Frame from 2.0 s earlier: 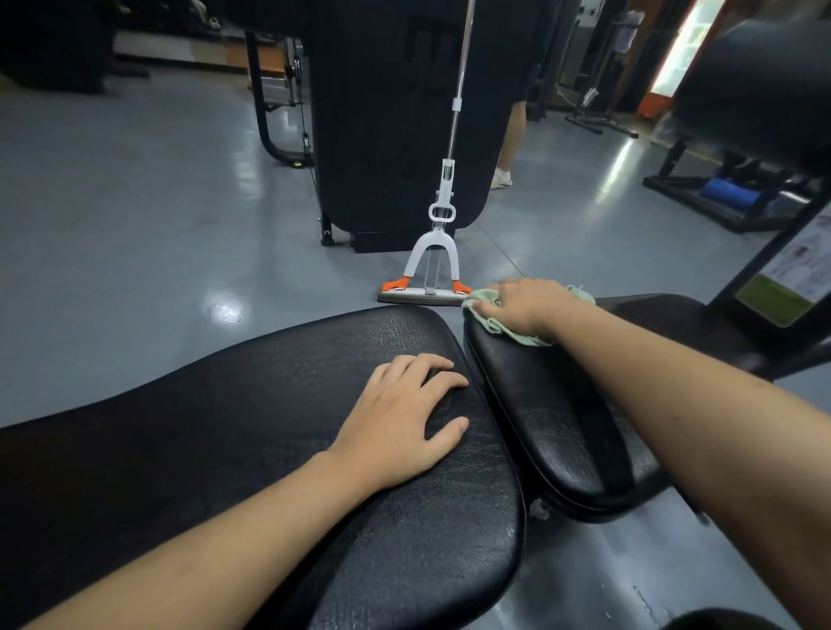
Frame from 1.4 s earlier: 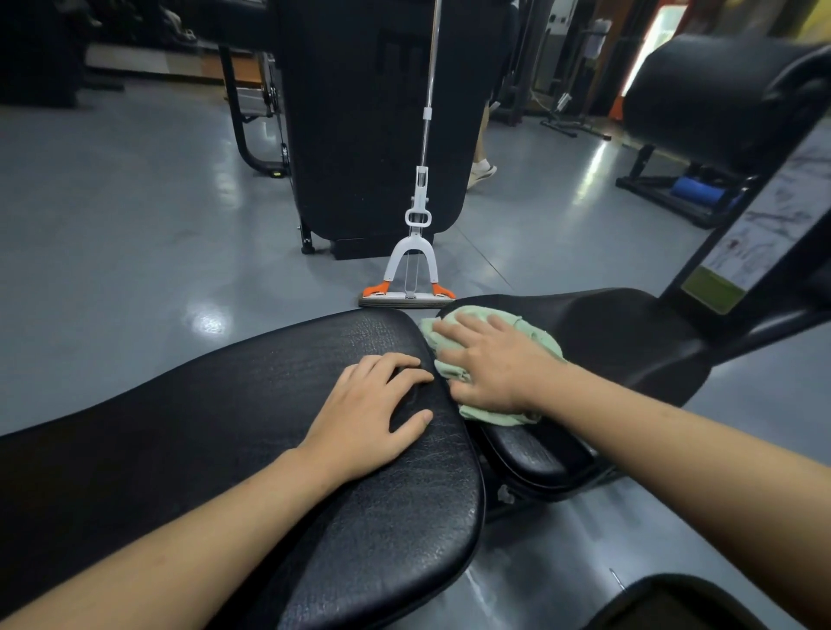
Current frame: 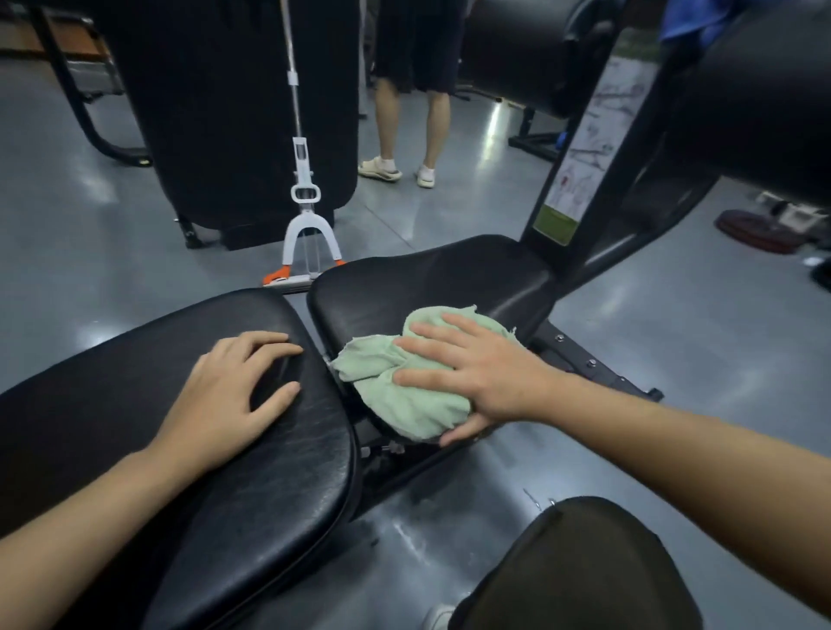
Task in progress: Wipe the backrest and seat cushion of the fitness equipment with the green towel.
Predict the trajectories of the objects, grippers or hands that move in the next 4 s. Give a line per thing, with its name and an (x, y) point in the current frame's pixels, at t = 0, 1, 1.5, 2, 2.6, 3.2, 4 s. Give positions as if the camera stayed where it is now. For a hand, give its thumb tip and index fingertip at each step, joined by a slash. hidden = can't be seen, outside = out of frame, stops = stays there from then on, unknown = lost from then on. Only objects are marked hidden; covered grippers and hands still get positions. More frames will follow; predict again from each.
green towel: (418, 373) (456, 337) (496, 282) (499, 264) (435, 312) (294, 387) (246, 338)
left hand: (294, 384)/(300, 353) (295, 384)/(299, 352) (293, 383)/(298, 351) (293, 382)/(297, 349) (290, 384)/(295, 352) (189, 438)/(202, 390) (159, 450)/(164, 402)
right hand: (431, 434)/(397, 366) (467, 389)/(434, 325) (493, 296)/(492, 262) (464, 239)/(485, 225) (400, 322)/(396, 286) (254, 451)/(235, 413) (206, 364)/(198, 332)

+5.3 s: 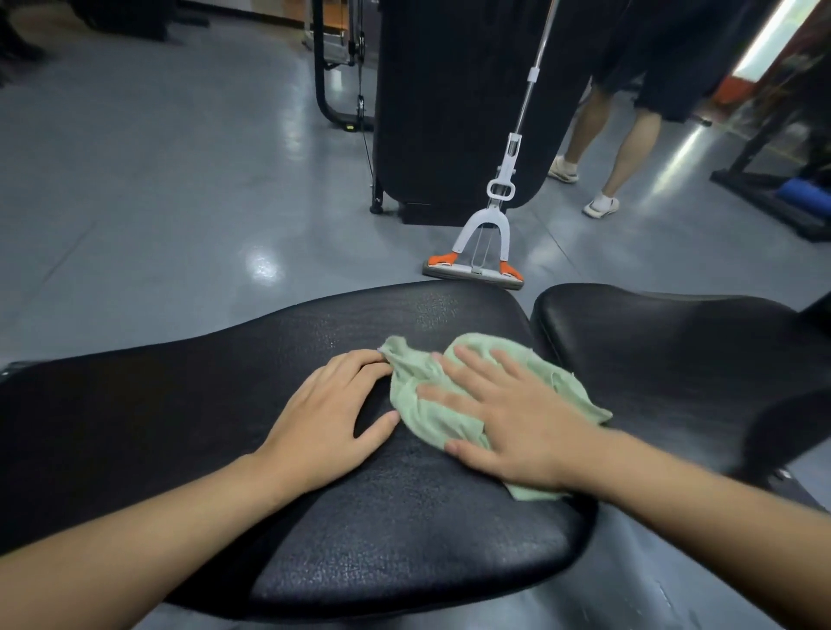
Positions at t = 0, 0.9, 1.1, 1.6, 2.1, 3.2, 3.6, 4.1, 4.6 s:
green towel: (487, 405) (463, 333) (460, 398) (428, 307) (431, 392) (451, 399) (486, 497) (505, 488) (442, 517)
left hand: (395, 414)/(395, 367) (356, 429)/(360, 386) (357, 429)/(363, 384) (356, 426)/(360, 382) (350, 430)/(356, 382) (331, 438)/(340, 393) stops
right hand: (447, 443)/(421, 386) (421, 351)/(414, 312) (424, 434)/(399, 383) (389, 310)/(392, 278) (389, 426)/(373, 375) (410, 420)/(396, 365) (452, 567)/(423, 486) (529, 587)/(480, 479) (437, 627)/(381, 499)

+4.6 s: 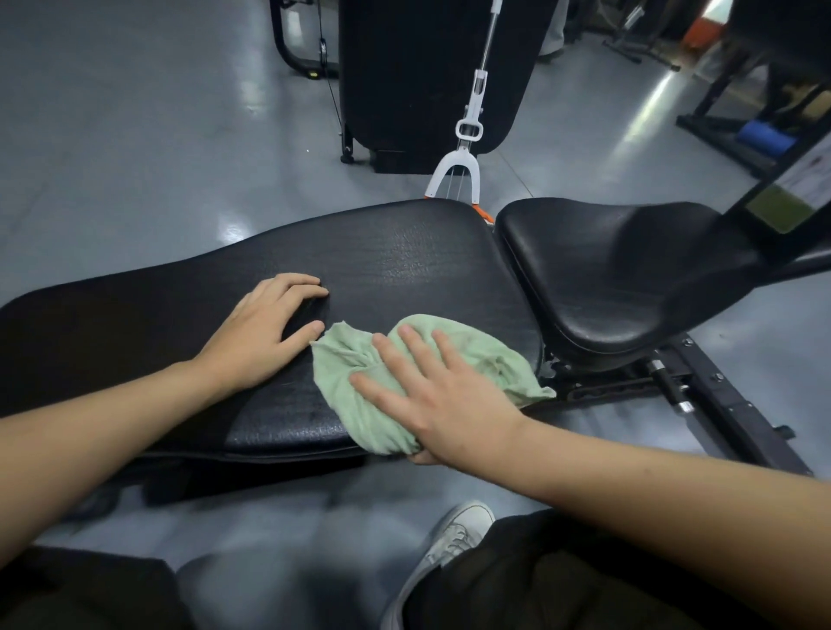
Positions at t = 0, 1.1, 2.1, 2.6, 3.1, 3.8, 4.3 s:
green towel: (418, 379) (472, 349) (410, 251) (465, 257) (448, 225) (322, 235) (363, 226)
left hand: (320, 323)/(326, 293) (317, 322)/(325, 295) (316, 319)/(320, 290) (316, 319)/(320, 292) (313, 319)/(318, 290) (294, 315)/(297, 289) (293, 315)/(295, 289)
right hand: (418, 461)/(367, 366) (485, 422)/(448, 341) (368, 264)/(369, 226) (424, 245)/(437, 226) (405, 214)/(415, 195) (270, 226)/(290, 227) (322, 212)/(340, 218)

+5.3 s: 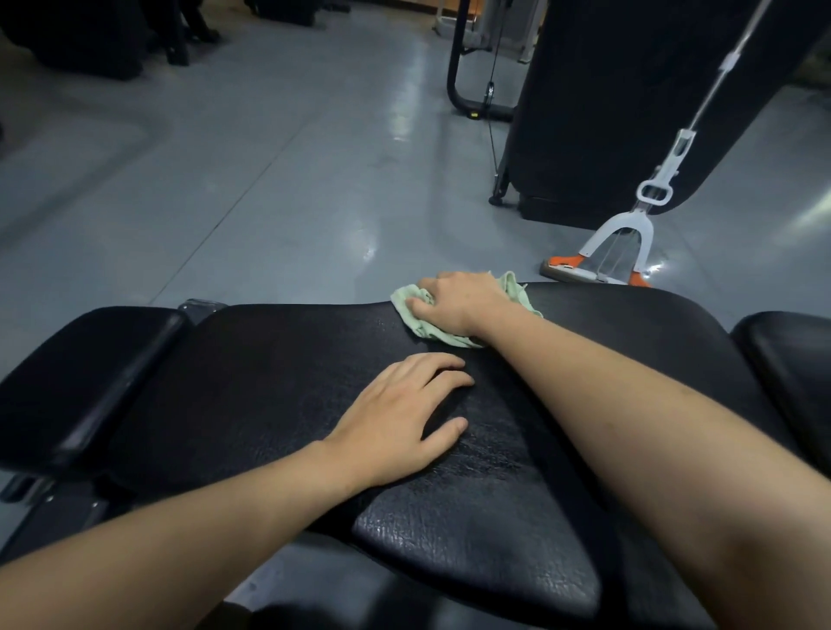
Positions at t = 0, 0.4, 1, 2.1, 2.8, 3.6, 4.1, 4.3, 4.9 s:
green towel: (461, 309) (522, 319) (524, 503) (525, 505) (574, 382) (537, 447) (494, 514) (467, 448) (419, 499)
left hand: (462, 418)/(465, 379) (449, 422)/(453, 384) (396, 420)/(403, 384) (393, 420)/(401, 386) (387, 416)/(393, 384) (334, 431)/(349, 392) (291, 435)/(308, 391) (281, 434)/(298, 392) (272, 433)/(290, 390)
right hand: (413, 296)/(429, 299) (476, 318)/(476, 286) (495, 551)/(445, 485) (503, 548)/(450, 491) (515, 375)/(515, 325) (483, 470)/(468, 389) (425, 556)/(425, 453) (407, 468)/(409, 390) (373, 552)/(345, 467)

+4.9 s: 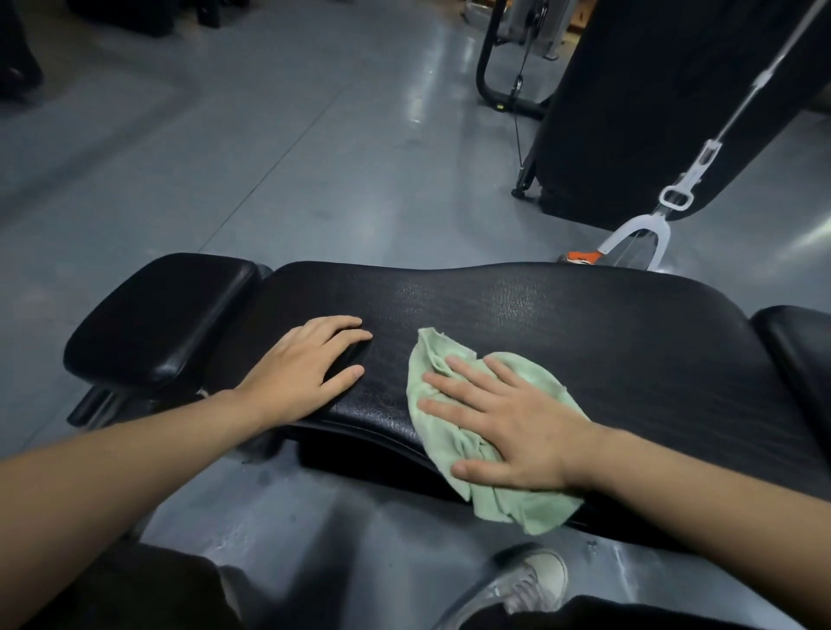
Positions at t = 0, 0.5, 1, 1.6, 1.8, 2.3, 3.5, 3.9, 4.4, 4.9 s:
green towel: (491, 426) (480, 327) (468, 406) (474, 326) (460, 395) (445, 320) (439, 387) (421, 362) (406, 376) (392, 310)
left hand: (359, 367)/(368, 335) (358, 366)/(367, 335) (358, 367)/(372, 327) (357, 365)/(371, 327) (357, 364)/(371, 327) (358, 363)/(371, 325) (355, 363)/(359, 318) (337, 362)/(348, 317) (293, 362)/(315, 323) (290, 362)/(313, 323)
right hand: (453, 463)/(424, 399) (440, 331)/(429, 293) (427, 441)/(401, 375) (429, 334)/(423, 288) (420, 430)/(393, 367) (398, 324)/(396, 284) (371, 418)/(393, 354) (366, 376)/(373, 317) (348, 397)/(344, 340) (336, 315)/(344, 273)

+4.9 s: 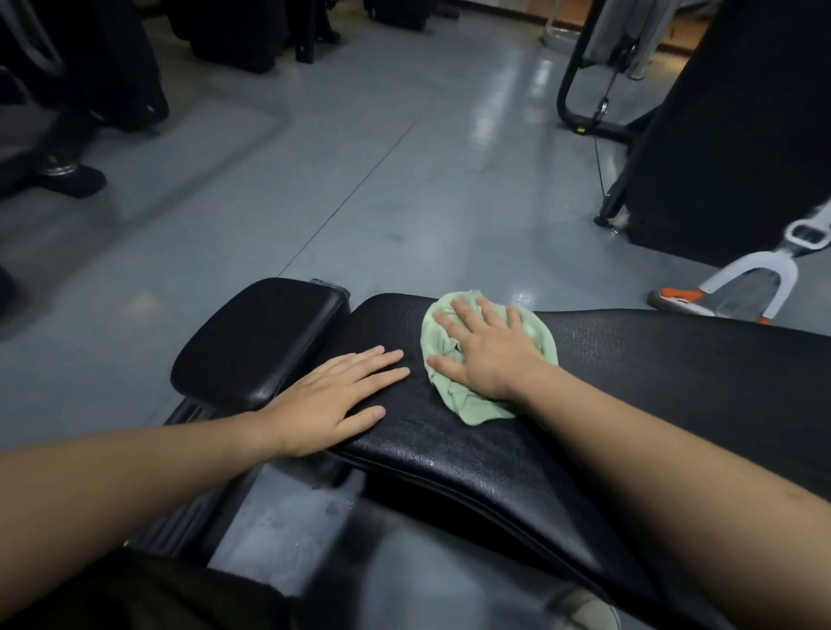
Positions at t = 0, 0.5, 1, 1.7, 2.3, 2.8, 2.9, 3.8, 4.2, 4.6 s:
green towel: (487, 356) (473, 391) (465, 374) (442, 357) (429, 408) (420, 342) (412, 360) (371, 386) (362, 377) (366, 408)
left hand: (383, 407)/(406, 365) (377, 406)/(398, 358) (369, 409)/(391, 363) (361, 408)/(379, 355) (348, 408)/(363, 350) (314, 404)/(334, 348) (308, 402)/(326, 347) (290, 409)/(292, 332) stops
right hand: (429, 357)/(436, 311) (417, 404)/(413, 350) (408, 385)/(411, 334) (383, 365)/(396, 316) (367, 433)/(370, 364) (366, 351)/(374, 309) (356, 372)/(362, 326) (314, 403)/(319, 352) (302, 385)/(318, 338) (300, 434)/(318, 369)

